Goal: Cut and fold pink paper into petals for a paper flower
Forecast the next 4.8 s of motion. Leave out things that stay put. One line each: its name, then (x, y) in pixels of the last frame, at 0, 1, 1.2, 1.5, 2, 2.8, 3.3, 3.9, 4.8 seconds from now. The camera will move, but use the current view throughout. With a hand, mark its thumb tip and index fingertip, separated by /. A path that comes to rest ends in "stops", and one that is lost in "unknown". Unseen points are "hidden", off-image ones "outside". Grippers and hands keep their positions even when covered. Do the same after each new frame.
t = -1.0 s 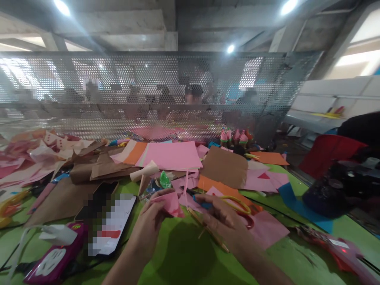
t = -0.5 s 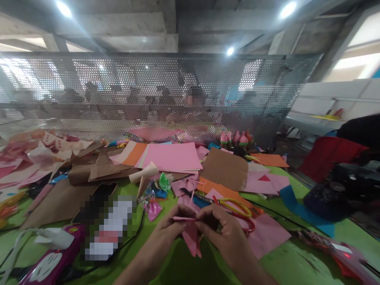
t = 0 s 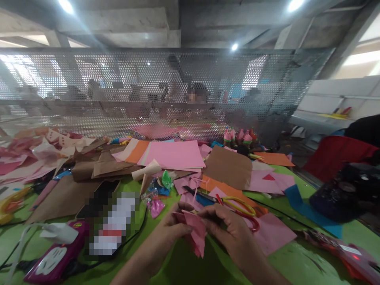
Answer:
folded pink paper petal: (195, 231) (196, 234) (197, 234) (194, 229) (200, 228) (199, 228) (197, 225) (200, 217) (203, 216)
left hand: (194, 228)/(194, 212) (198, 216)/(203, 215) (197, 216)/(201, 210) (188, 213)/(196, 203) (189, 211)/(190, 210) (192, 213)/(192, 212) (190, 213)/(187, 225) (193, 219)/(195, 228) (196, 225)/(198, 236)
right hand: (203, 218)/(200, 220) (201, 219)/(201, 224) (200, 221)/(200, 224) (199, 221)/(201, 217) (203, 216)/(207, 225) (202, 216)/(207, 224) (203, 215)/(201, 215) (199, 224)/(205, 227) (209, 211)/(212, 215)

